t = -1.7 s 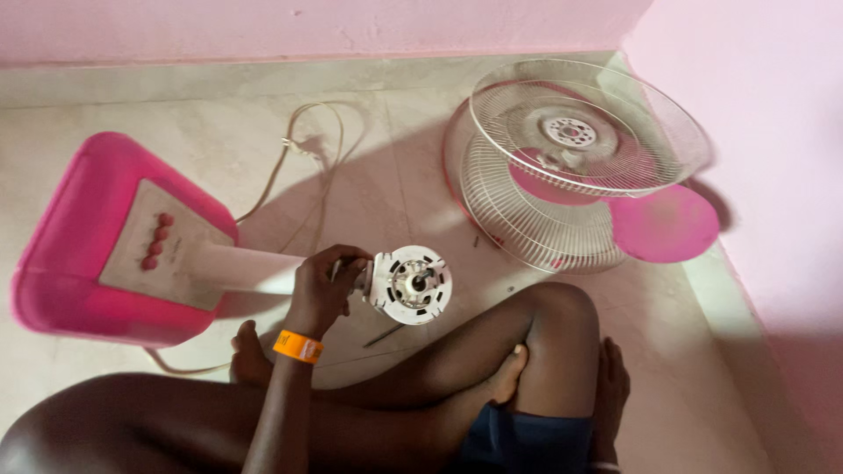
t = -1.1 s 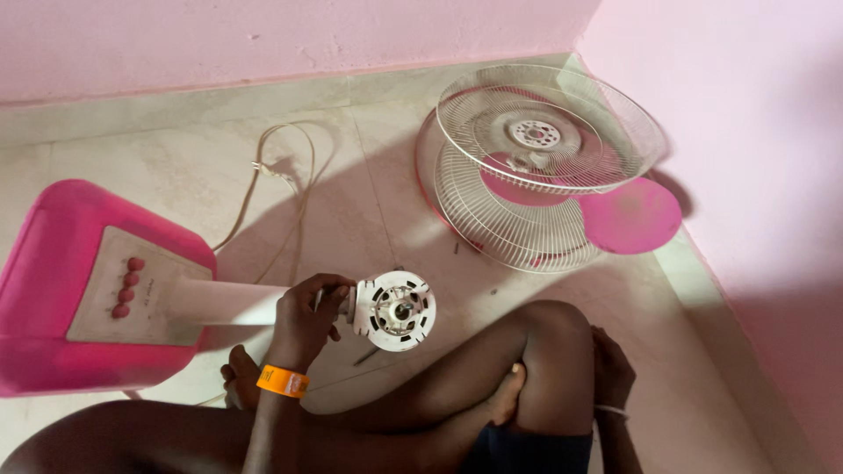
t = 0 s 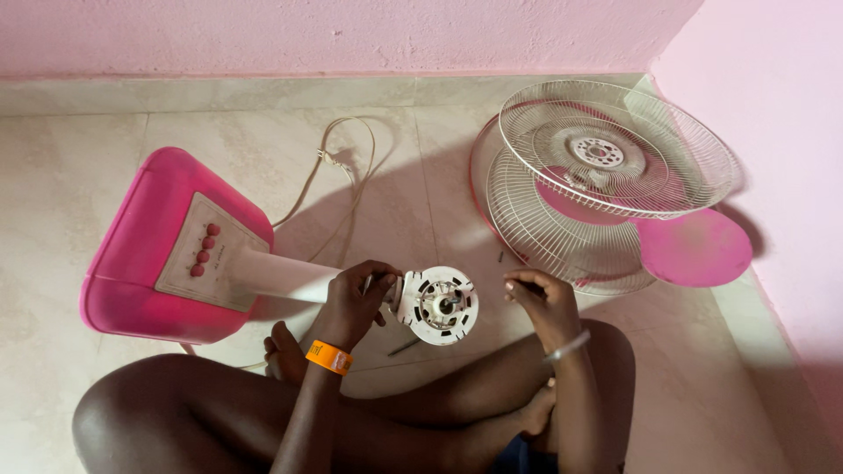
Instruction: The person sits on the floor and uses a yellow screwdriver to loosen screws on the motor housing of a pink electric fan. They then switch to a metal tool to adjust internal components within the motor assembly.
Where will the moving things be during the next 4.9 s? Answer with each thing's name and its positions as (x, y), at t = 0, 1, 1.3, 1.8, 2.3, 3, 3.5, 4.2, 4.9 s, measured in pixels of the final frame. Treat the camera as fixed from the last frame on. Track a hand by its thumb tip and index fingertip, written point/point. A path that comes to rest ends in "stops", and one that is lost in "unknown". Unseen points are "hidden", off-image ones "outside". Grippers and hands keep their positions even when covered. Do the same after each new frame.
small screw: (507, 292) (422, 296) stops
right hand: (508, 286)/(506, 277) (427, 299)/(425, 286) (428, 302)/(421, 291) (427, 302)/(426, 290) (427, 302)/(428, 290) (429, 301)/(429, 285) (432, 284)/(433, 277) (363, 366)/(363, 351) (361, 352)/(362, 346)

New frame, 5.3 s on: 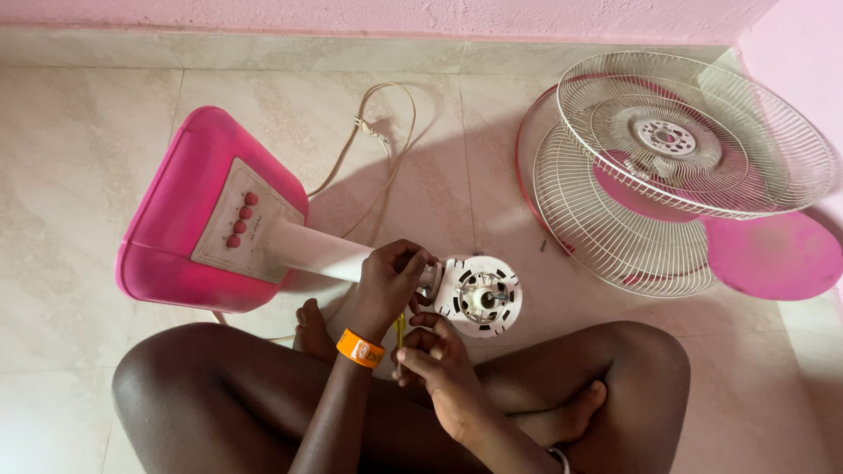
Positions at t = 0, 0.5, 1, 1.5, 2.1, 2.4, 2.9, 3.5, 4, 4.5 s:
yellow screwdriver: (400, 340) (442, 382) (557, 258) (516, 279) (495, 293) (495, 293) (492, 294) (484, 295) (475, 295) (472, 295)
left hand: (425, 251)/(432, 261) (422, 250)/(430, 258) (421, 251)/(429, 261) (420, 252)/(428, 261) (443, 263)/(434, 265) stops
right hand: (402, 354)/(410, 325) (420, 431)/(425, 322) (546, 267)/(535, 251) (505, 280)/(556, 242) (483, 293)/(517, 265) (484, 294)/(518, 266) (479, 293)/(513, 267) (480, 299)/(502, 268) (483, 302)/(491, 277) (480, 303)/(487, 281)

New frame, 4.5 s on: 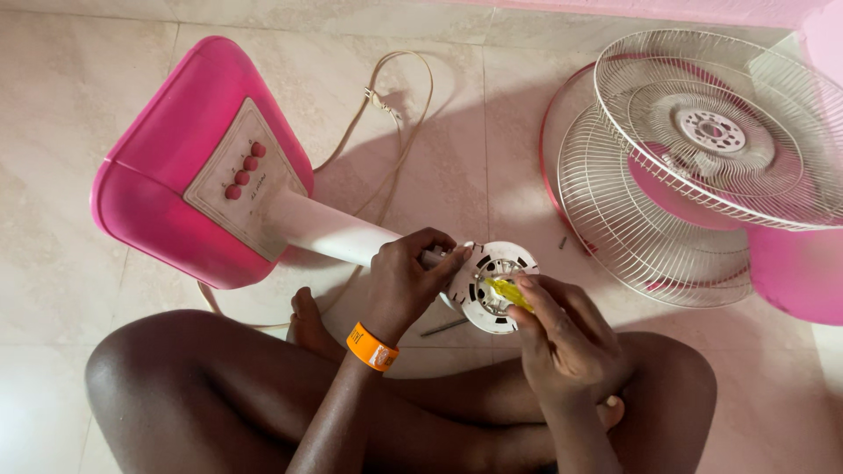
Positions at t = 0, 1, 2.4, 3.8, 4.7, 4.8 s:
right hand: (515, 300)/(525, 275) (533, 291)/(544, 276) (508, 292)/(530, 275) (535, 292)/(537, 269) (512, 295)/(537, 278) (513, 300)/(528, 274)

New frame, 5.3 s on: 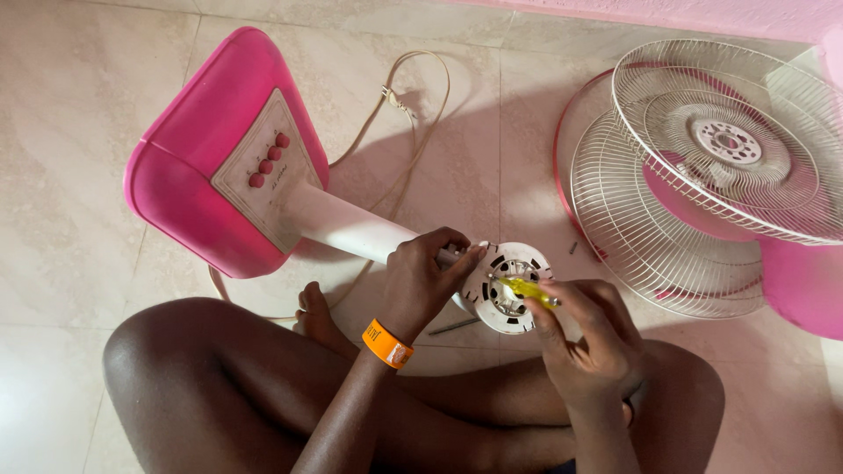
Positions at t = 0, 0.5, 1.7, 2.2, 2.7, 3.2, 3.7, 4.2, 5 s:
right hand: (527, 297)/(549, 282) (542, 291)/(563, 276) (530, 290)/(545, 268) (533, 292)/(555, 273) (531, 294)/(557, 278) (532, 299)/(555, 280) (530, 289)/(555, 269) (532, 289)/(556, 269) (506, 290)/(543, 283)

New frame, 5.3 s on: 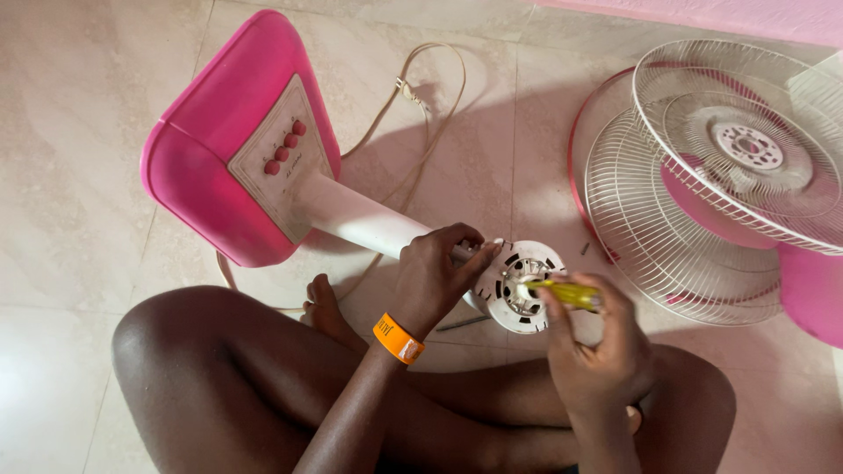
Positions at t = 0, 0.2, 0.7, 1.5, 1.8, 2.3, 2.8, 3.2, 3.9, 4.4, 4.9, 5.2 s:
yellow screwdriver: (560, 290) (579, 285) (560, 289) (554, 289) (553, 288) (548, 291) (552, 284) (554, 279) (543, 281) (554, 287) stops
left hand: (497, 246)/(479, 243) (497, 245)/(479, 245) (497, 246)/(479, 246) (498, 247)/(479, 245) (498, 246)/(479, 246) (497, 248)/(479, 244) (498, 248)/(479, 246) (498, 246)/(478, 245) (498, 246)/(478, 246) (497, 245)/(477, 244) (496, 244)/(478, 242) (503, 284)/(487, 244)
right hand: (545, 286)/(579, 270) (568, 289)/(619, 262) (557, 294)/(583, 266) (550, 294)/(570, 270) (549, 294)/(567, 270) (530, 292)/(558, 278) (537, 284)/(573, 252) (544, 284)/(578, 249) (559, 284)/(569, 266) (554, 280)/(583, 288) (572, 271)/(583, 284) (563, 274)/(565, 263)

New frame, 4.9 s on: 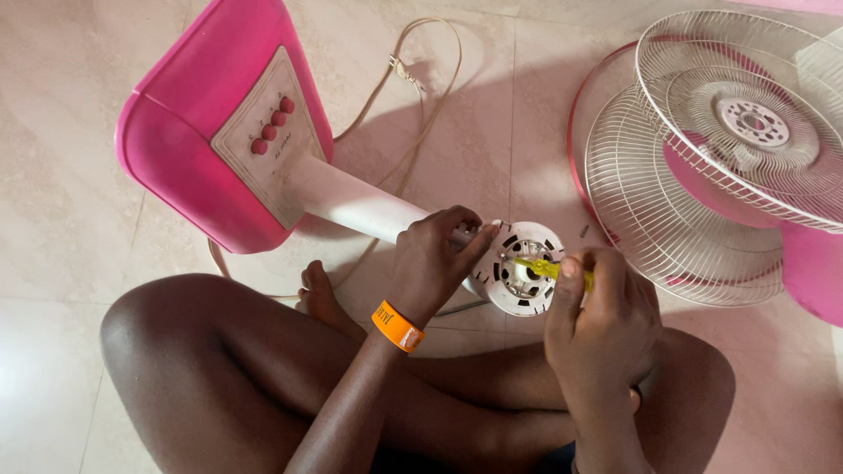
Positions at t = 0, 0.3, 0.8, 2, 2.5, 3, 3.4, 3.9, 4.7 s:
yellow screwdriver: (548, 269) (550, 267) (551, 261) (546, 265) (527, 336) (462, 337) (428, 338) stops
thin dark metal tool: (461, 308) (461, 308) (461, 308) (461, 308) (461, 308) (461, 308) (471, 304) (426, 326) (578, 281)
left hand: (494, 229)/(476, 227) (502, 269)/(485, 228) (506, 268)/(485, 224) (506, 266)/(485, 221) (502, 264)/(482, 223) stops
right hand: (571, 254)/(582, 267) (562, 257)/(564, 246) (562, 259)/(580, 222) (551, 267)/(572, 252) (538, 326)/(539, 296) (413, 329)/(406, 319) (460, 319)/(459, 306) (447, 332)/(455, 326) (591, 271)/(596, 240)

